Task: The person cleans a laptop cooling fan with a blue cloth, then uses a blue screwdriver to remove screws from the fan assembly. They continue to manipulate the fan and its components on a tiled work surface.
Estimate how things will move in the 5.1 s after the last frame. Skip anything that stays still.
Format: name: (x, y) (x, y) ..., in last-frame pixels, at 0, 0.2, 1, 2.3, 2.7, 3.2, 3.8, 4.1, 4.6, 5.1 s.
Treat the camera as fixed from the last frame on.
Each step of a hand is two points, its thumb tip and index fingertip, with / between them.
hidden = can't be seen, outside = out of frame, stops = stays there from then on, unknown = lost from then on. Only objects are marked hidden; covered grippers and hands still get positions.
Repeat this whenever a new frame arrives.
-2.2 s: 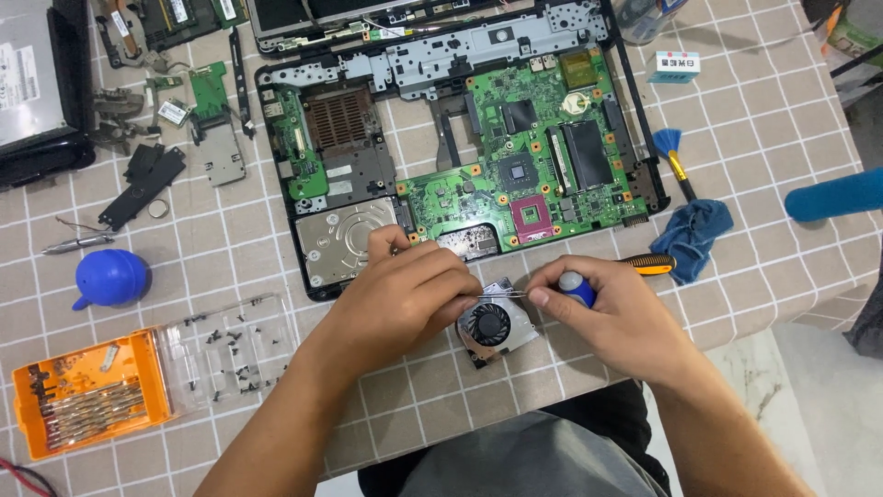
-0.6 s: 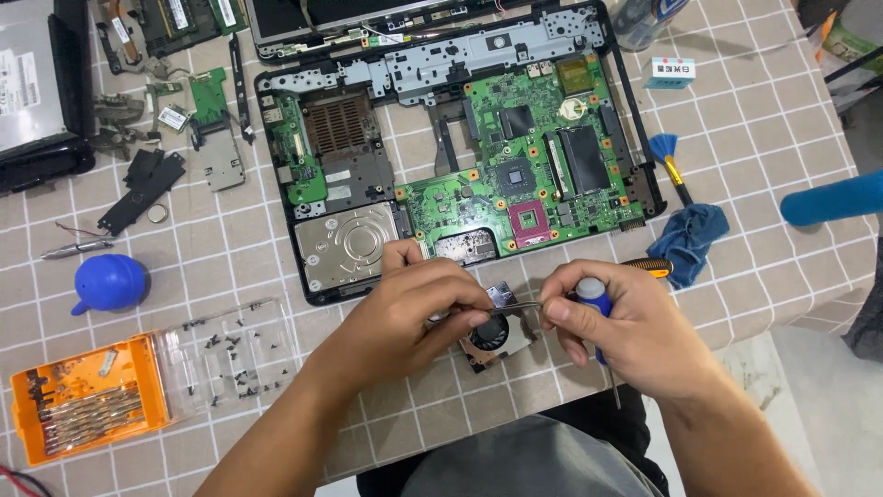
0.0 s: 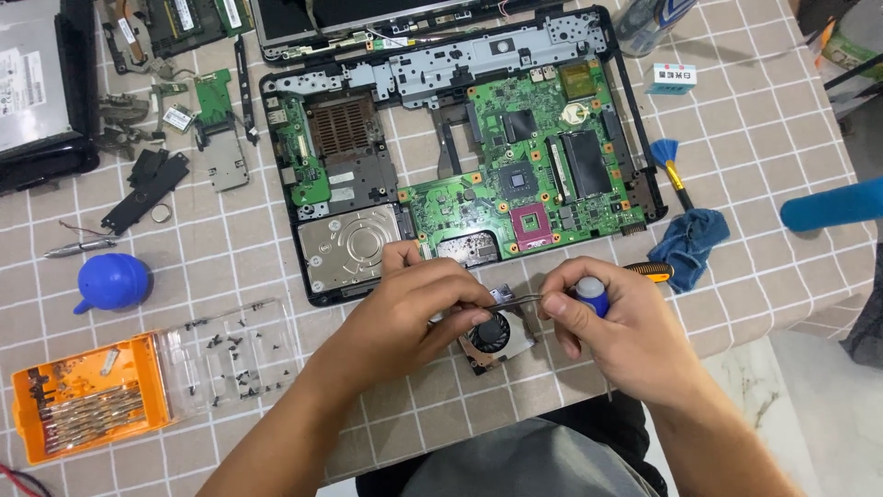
blue-handled screwdriver: (595, 304) (596, 303) (602, 310) (599, 350) (588, 355) (593, 349) (562, 305) (563, 298) (552, 296) (549, 293)
metal tweezers: (499, 304) (499, 307) (500, 304) (505, 315) (501, 311) (489, 295) (485, 300) stops
left hand: (489, 321)/(490, 307) (488, 321)/(493, 310) (491, 321)/(491, 309) (496, 328)/(499, 315) (493, 324)/(495, 314) (483, 304)/(483, 301) (471, 306)/(467, 306) (467, 305)/(466, 305) stops
right hand: (542, 298)/(544, 305) (543, 300)/(547, 309) (545, 301)/(548, 298) (553, 309)/(549, 315) (552, 303)/(550, 308) (555, 292)/(540, 285) (529, 301)/(524, 304) (533, 295)/(524, 286) (522, 293)/(518, 291) (520, 295)/(517, 293)

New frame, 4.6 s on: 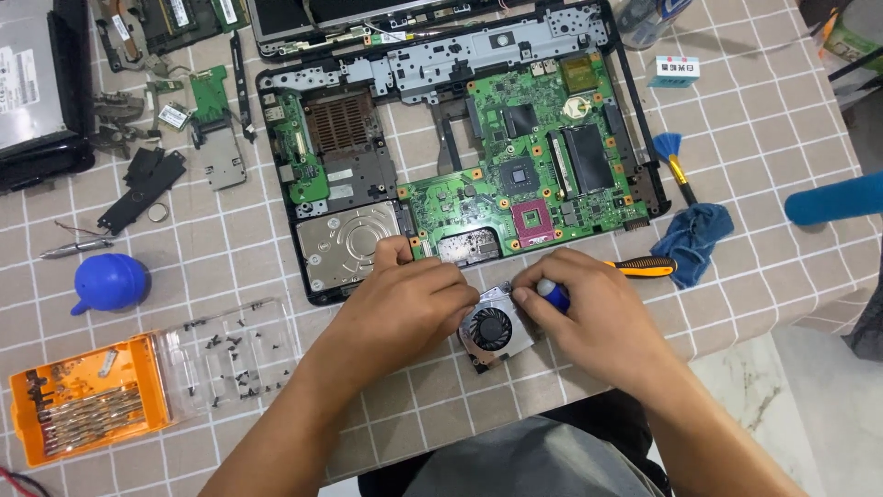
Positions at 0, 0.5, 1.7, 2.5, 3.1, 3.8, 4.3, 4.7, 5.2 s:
blue-handled screwdriver: (553, 294) (551, 291) (553, 292) (610, 318) (608, 314) (604, 309) (599, 311) (579, 310) (566, 299)
left hand: (466, 301)/(468, 303) (465, 300)/(462, 305) (466, 304)/(463, 306) (467, 309)/(465, 314) (463, 308)/(457, 318) (464, 308)/(456, 317) (463, 308)/(458, 318) (465, 307)/(456, 317) (464, 312)/(465, 312)
right hand: (523, 291)/(519, 289) (521, 293)/(518, 291) (517, 291)/(514, 289) (648, 359)/(660, 312) (639, 349)/(649, 298) (639, 341)/(651, 294) (605, 350)/(640, 277) (579, 344)/(615, 313) (593, 325)/(615, 297)

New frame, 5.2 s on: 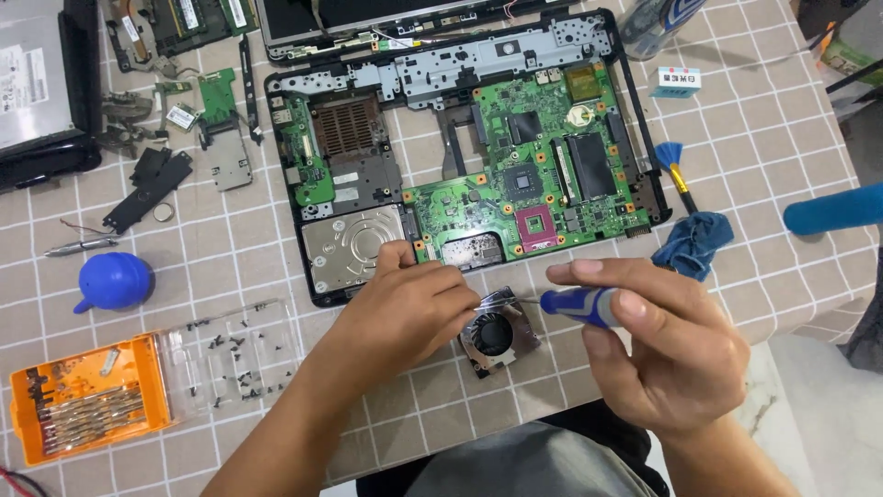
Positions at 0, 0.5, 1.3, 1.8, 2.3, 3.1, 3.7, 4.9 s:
blue-handled screwdriver: (573, 304) (576, 310) (579, 306) (588, 314) stops
right hand: (599, 329)/(622, 302) (559, 322)/(619, 307) (624, 338)/(626, 294) (588, 331)/(643, 311) (630, 333)/(638, 302) (594, 334)/(646, 302) (591, 324)/(633, 294) (569, 327)/(638, 287)

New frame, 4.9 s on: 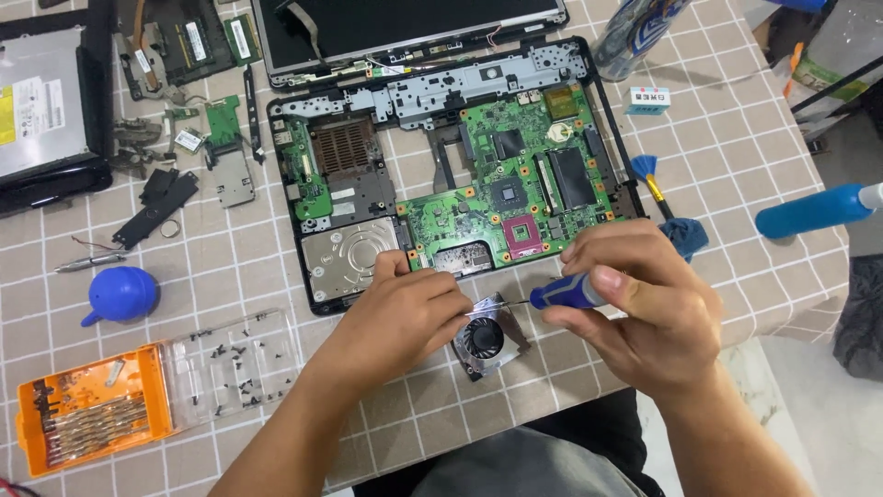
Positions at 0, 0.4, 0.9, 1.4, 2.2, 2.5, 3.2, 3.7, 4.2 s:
silver laptop cooling fan: (488, 338) (488, 338) (488, 338) (495, 340) (478, 347) (484, 375) outside outside (501, 394)
blue-handled screwdriver: (557, 293) (627, 333) (650, 355) (653, 387) (613, 328) (639, 381) (606, 401) stops
metal tweezers: (477, 309) (462, 311) hidden hidden (462, 362) (463, 404) outside outside outside
left hand: (463, 320)/(465, 315) (462, 317)/(459, 312) (444, 304)/(448, 299) (511, 423)/(525, 328) (511, 390)/(459, 331) (521, 422)/(460, 369) outside outside outside/(442, 454)
right hand: (546, 318)/(599, 273) (648, 340)/(745, 326) (677, 349)/(721, 348) (662, 375)/(667, 369) (626, 335)/(615, 317) (635, 355)/(645, 335) outside/(506, 487) outside/(535, 471) (519, 390)/(487, 360)

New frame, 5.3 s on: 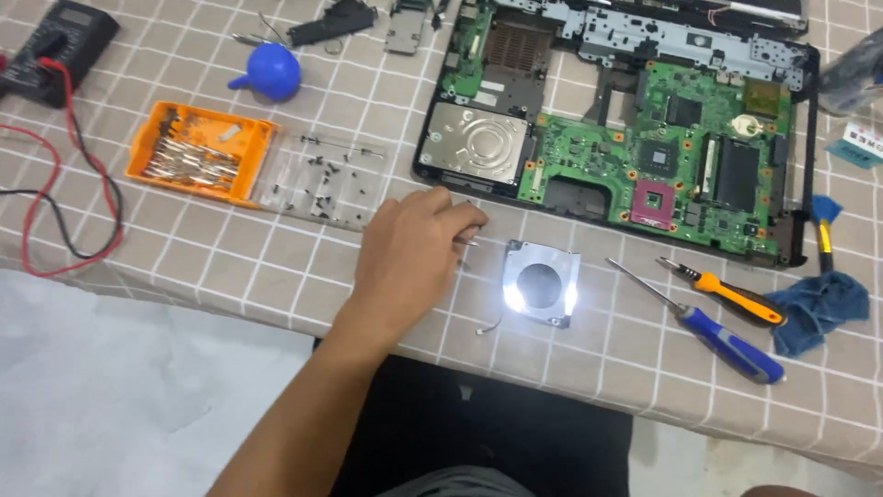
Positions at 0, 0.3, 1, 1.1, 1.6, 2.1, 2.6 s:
metal tweezers: (464, 242) (459, 246) (450, 268) (453, 274) (458, 279) (459, 311) (485, 319)
left hand: (456, 239)/(473, 224) (447, 233)/(467, 231) (505, 242)/(509, 254) (512, 245)/(516, 260) (515, 255)/(512, 249) (510, 256)/(513, 243) (526, 260)/(523, 255)

